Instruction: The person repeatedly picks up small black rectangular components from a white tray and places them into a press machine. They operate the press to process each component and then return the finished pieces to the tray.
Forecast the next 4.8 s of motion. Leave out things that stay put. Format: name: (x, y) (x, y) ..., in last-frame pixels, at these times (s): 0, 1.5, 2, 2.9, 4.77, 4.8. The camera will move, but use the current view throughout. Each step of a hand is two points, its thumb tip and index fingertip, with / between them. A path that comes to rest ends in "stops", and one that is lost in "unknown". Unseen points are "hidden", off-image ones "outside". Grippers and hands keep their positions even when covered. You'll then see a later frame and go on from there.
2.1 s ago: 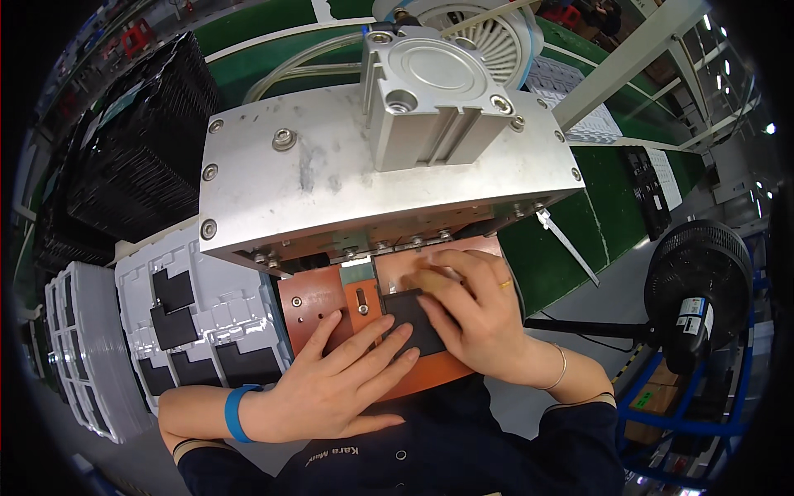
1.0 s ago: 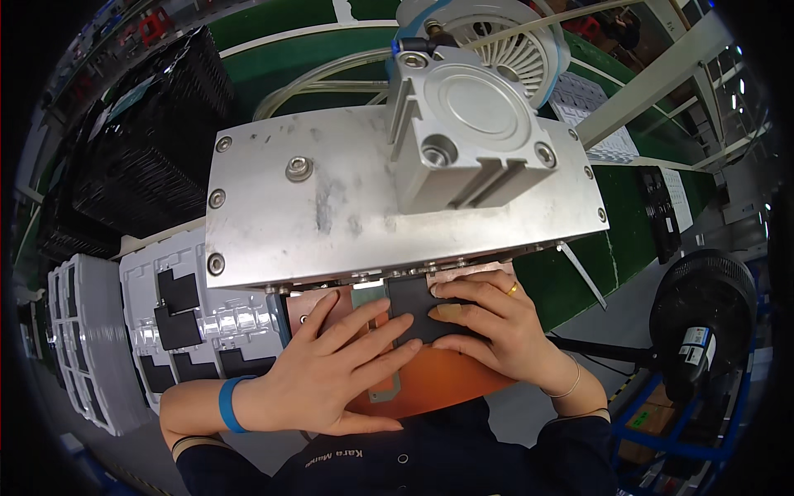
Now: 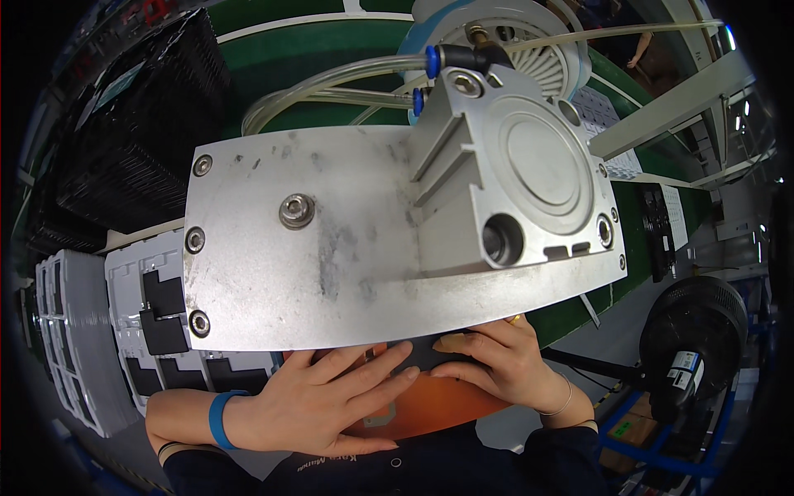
black L-shaped battery cell: (424, 352) (461, 341) (121, 295) (126, 301) stops
black L-shaped battery cell: (164, 334) (164, 334) (164, 334) (342, 411) (420, 339) (420, 335)
left hand: (391, 446)/(406, 377) (403, 417)/(410, 360) (106, 299)/(101, 280) (110, 310)/(98, 280) (389, 455)/(406, 382) (389, 451)/(404, 378)
right hand: (436, 374)/(443, 348) (466, 370)/(486, 343) (211, 372)/(196, 343) (361, 413)/(345, 381) (441, 374)/(443, 345) (441, 371)/(443, 342)

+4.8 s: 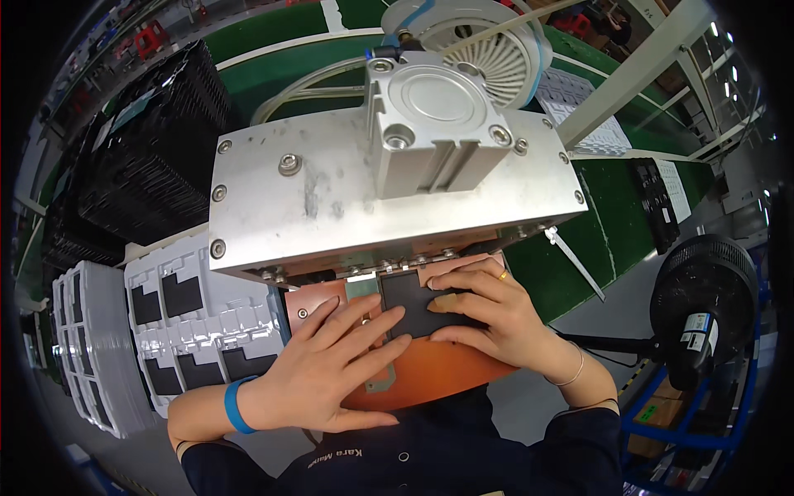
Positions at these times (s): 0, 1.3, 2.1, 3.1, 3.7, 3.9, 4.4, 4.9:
black L-shaped battery cell: (416, 306) (423, 330) (445, 319) (426, 384) (198, 344) (207, 295) (218, 288) (229, 281)
black L-shaped battery cell: (200, 371) (200, 371) (200, 371) (200, 371) (200, 371) (200, 371) (212, 378) (219, 370)
left hand: (395, 425)/(405, 349) (399, 417)/(403, 352) (399, 349)/(393, 323) (406, 370)/(404, 376) (189, 333)/(189, 350) (199, 282)/(192, 306) (200, 347)/(187, 354) (224, 349)/(212, 353)
right hand: (440, 341)/(438, 310) (439, 344)/(449, 320) (457, 338)/(479, 304) (470, 300)/(468, 286) (477, 281)/(478, 252) (452, 294)/(453, 283) (206, 307)/(195, 292) (183, 286)/(173, 271)

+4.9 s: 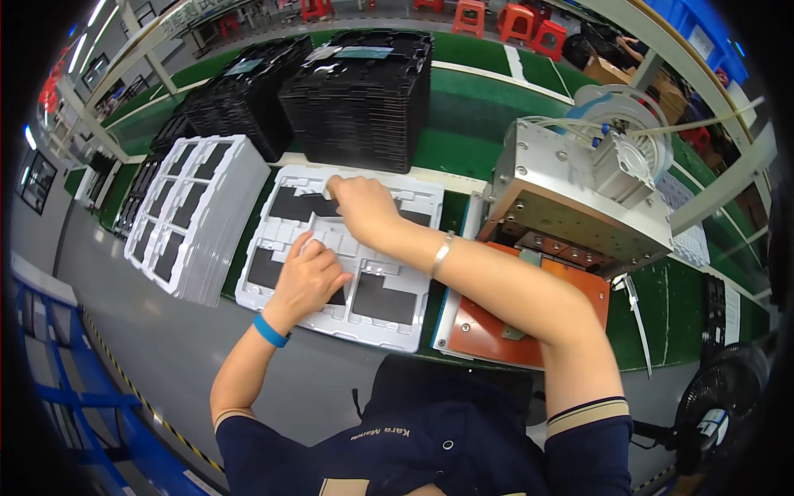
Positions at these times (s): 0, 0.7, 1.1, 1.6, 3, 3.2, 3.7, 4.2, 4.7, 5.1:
black L-shaped battery cell: (323, 206) (545, 319) (537, 322) (534, 322) (539, 317) (539, 318) (538, 324) (563, 311) (528, 312) (302, 208)
black L-shaped battery cell: (333, 291) (389, 254) stops
left hand: (348, 277)/(335, 274) (473, 308)/(476, 292) (490, 397)/(525, 344) (487, 398)/(520, 347) (502, 374)/(528, 322) (503, 373)/(529, 322) (503, 375)/(525, 326) (526, 331)/(543, 286) (504, 303)/(506, 293) (275, 201)/(275, 192)
right hand: (343, 208)/(342, 192) (551, 317)/(556, 302) (547, 315)/(542, 290) (542, 315)/(539, 291) (547, 335)/(559, 311) (546, 335)/(558, 311) (545, 336)/(558, 314) (567, 330)/(584, 308) (571, 320)/(586, 298) (498, 403)/(517, 402)

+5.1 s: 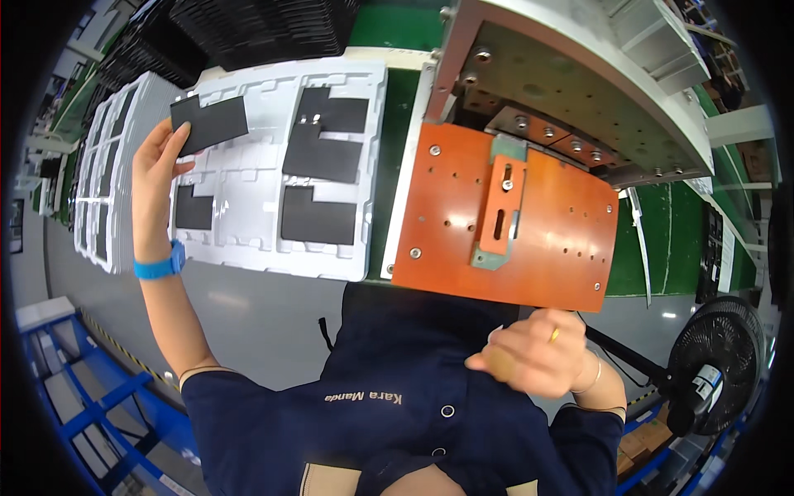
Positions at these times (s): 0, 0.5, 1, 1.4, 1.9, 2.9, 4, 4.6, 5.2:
black L-shaped battery cell: (211, 124) (217, 112) (263, 112) stops
left hand: (183, 127)/(187, 116) (194, 109)/(200, 103) (230, 112)/(207, 103) (389, 292)/(391, 280) (397, 282)/(402, 271) (378, 189)/(402, 176) (343, 175)/(363, 160) (454, 122)/(457, 116) (440, 140)/(457, 126)
right hand: (477, 345)/(500, 347) (460, 294)/(461, 281) (444, 296)/(446, 287) (444, 285)/(444, 269) (448, 280)/(447, 266) (492, 298)/(487, 296) (463, 285)/(470, 277) (600, 285)/(605, 282) (597, 180)/(601, 174)

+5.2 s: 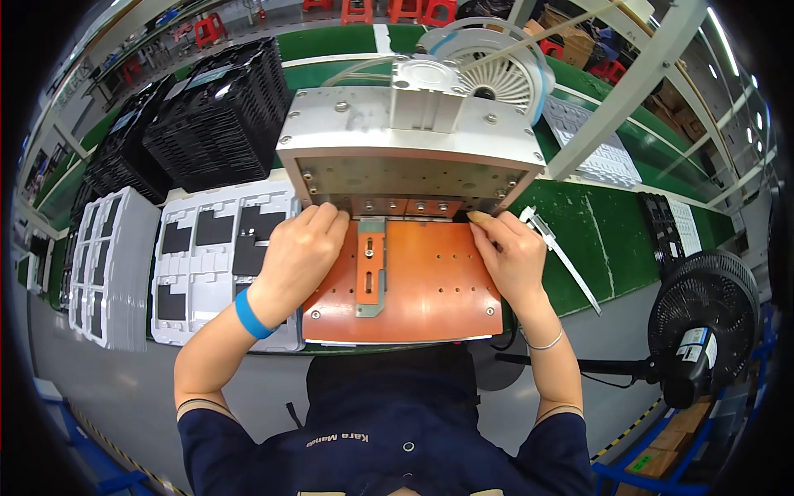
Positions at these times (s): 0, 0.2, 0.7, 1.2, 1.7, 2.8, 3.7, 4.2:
black L-shaped battery cell: (251, 257) (251, 257) (251, 257) (264, 249) (242, 253) (410, 282) (412, 280) (412, 257)
left hand: (331, 234)/(340, 221) (326, 233)/(335, 218) (178, 271)/(176, 269) (167, 288)/(164, 290) (216, 237)/(213, 218) (382, 388)/(408, 322) (382, 385)/(406, 321) (386, 361)/(403, 286)
right hand: (477, 226)/(477, 219) (480, 226)/(482, 222) (310, 298)/(305, 278) (282, 273)/(287, 235) (268, 258)/(263, 236) (426, 281)/(410, 253) (432, 275)/(423, 251) (429, 300)/(431, 267)

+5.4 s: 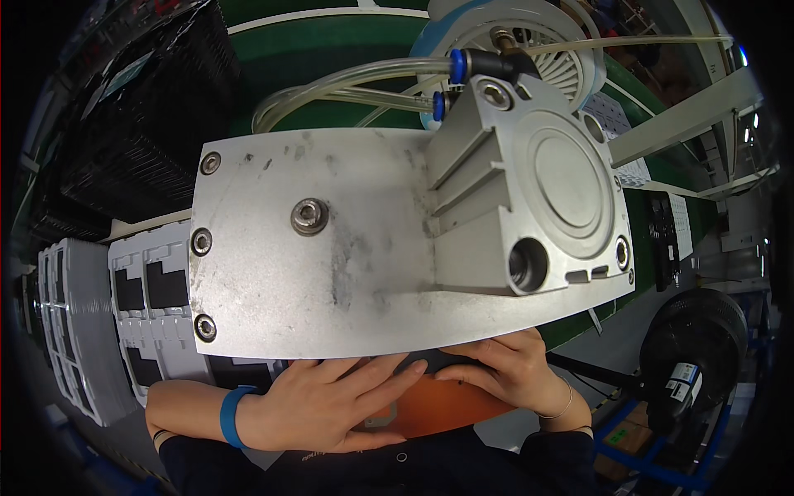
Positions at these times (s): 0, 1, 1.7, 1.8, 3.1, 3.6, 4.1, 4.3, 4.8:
black L-shaped battery cell: (431, 360) (440, 365) (438, 346) (441, 349) (186, 375) stops
black L-shaped battery cell: (238, 373) (238, 373) (238, 373) (238, 373) (242, 360) (459, 383) (426, 380) stops
black L-shaped battery cell: (143, 367) (143, 367) (143, 367) (143, 367) (158, 366) (171, 350) (192, 332) stops
left hand: (399, 445)/(413, 372) (396, 443)/(413, 376) (397, 423)/(416, 365) (397, 419)/(417, 364) (162, 346)/(156, 349) (173, 305)/(163, 317) (372, 440)/(371, 393) (393, 456)/(417, 395) (392, 453)/(414, 395)
right hand: (439, 376)/(445, 346) (441, 375)/(446, 345) (444, 370)/(449, 346) (447, 370)/(451, 343) (266, 365)/(265, 337) (491, 381)/(486, 345) (435, 349)/(425, 338) (436, 357)/(419, 334) (430, 351)/(414, 328)

